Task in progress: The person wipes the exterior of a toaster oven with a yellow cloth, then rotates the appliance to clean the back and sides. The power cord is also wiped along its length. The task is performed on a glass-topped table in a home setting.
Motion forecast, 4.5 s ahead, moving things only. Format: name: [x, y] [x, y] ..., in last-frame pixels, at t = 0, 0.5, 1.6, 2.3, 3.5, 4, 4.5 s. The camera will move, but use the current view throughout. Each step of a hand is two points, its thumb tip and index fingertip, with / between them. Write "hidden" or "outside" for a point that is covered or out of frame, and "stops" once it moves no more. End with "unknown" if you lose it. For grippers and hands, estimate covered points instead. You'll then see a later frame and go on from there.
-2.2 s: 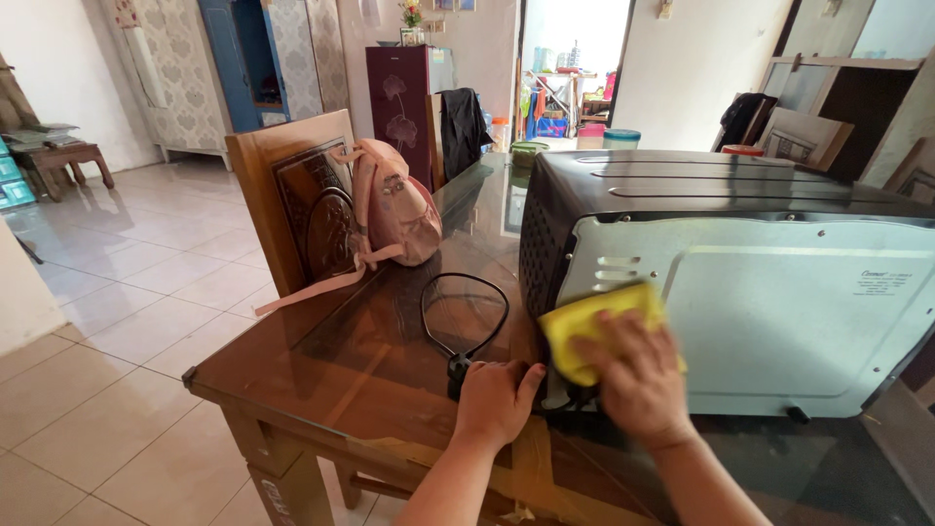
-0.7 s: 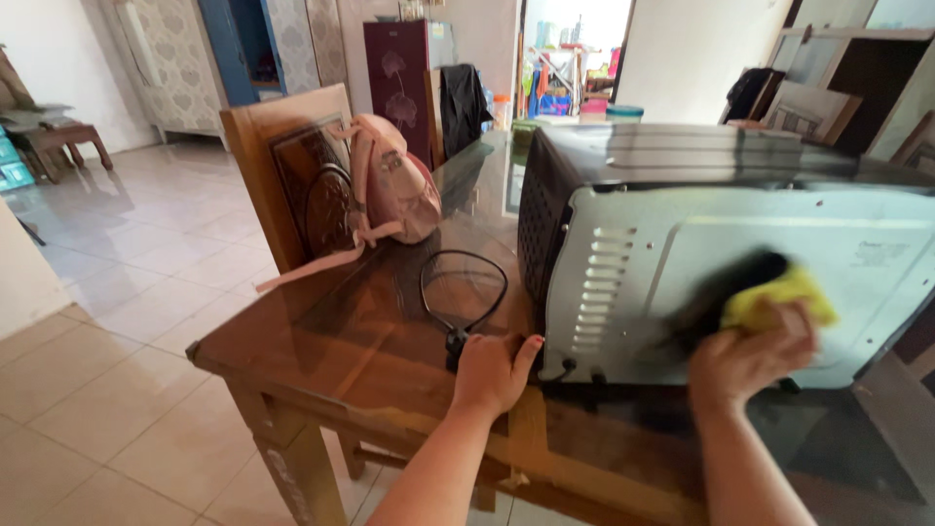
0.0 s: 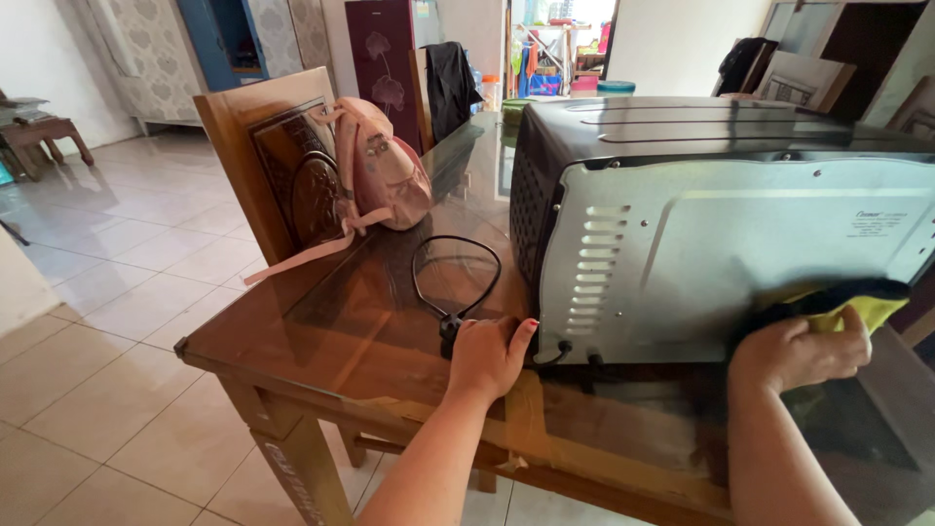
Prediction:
yellow and black cleaning cloth: [833, 308] [860, 314] [840, 294] [853, 304] [842, 322] [847, 334] [835, 314]
right hand: [807, 327]/[848, 311] [817, 313]/[868, 308] [797, 311]/[848, 306] [804, 322]/[851, 308] [826, 309]/[867, 341] [820, 333]/[849, 358] [810, 324]/[860, 339]

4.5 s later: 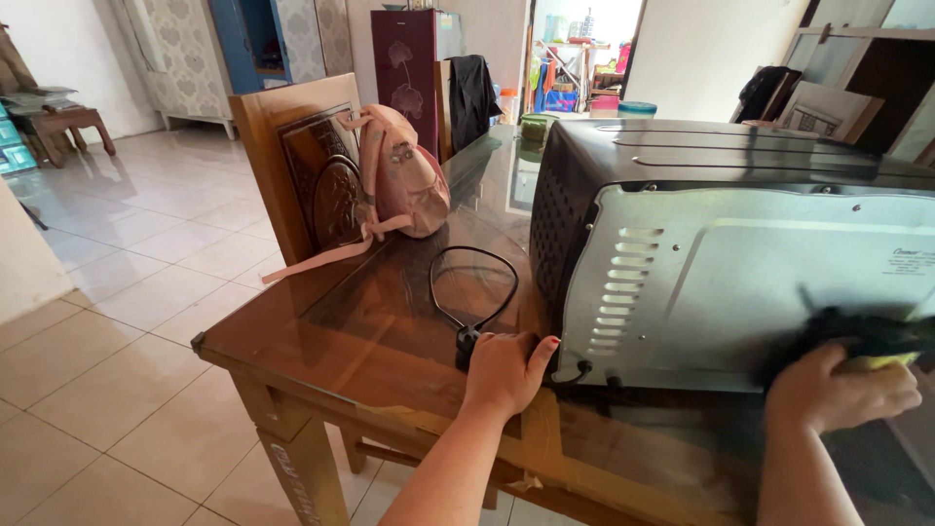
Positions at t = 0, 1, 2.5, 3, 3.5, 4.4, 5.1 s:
yellow and black cleaning cloth: [865, 346] [807, 374] [702, 368] [702, 363] [676, 361] [670, 342] [779, 327]
right hand: [838, 355]/[891, 374] [800, 365]/[842, 387] [697, 351]/[725, 365] [683, 352]/[710, 359] [642, 374]/[674, 347] [658, 369]/[669, 340] [732, 346]/[788, 337]

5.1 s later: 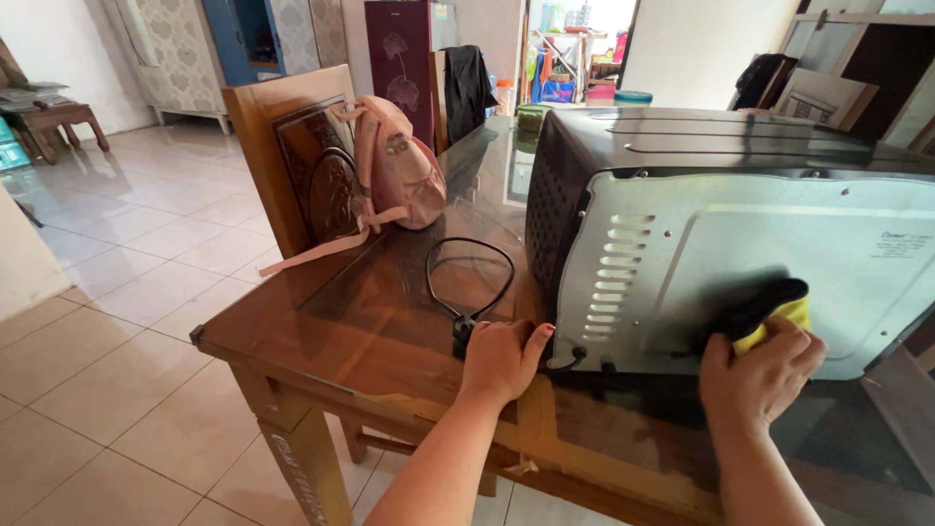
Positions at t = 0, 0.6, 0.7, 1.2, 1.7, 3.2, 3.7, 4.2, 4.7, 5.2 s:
yellow and black cleaning cloth: [768, 314] [768, 302] [722, 301] [765, 310] [759, 301] [716, 273] [768, 294] [852, 309] [867, 316] [872, 323]
right hand: [724, 334]/[777, 323] [713, 342]/[758, 308] [669, 334]/[709, 296] [690, 326]/[786, 295] [689, 322]/[779, 288] [661, 324]/[705, 251] [705, 335]/[757, 271] [784, 325]/[884, 290] [819, 320]/[904, 325] [822, 321]/[907, 336]

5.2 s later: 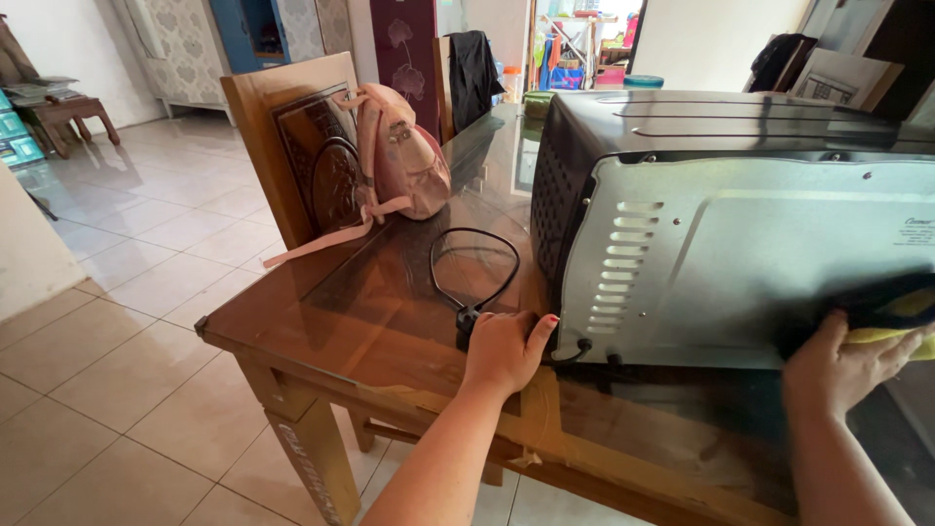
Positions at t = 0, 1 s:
right hand: [835, 312]/[926, 328] [829, 314]/[911, 304]

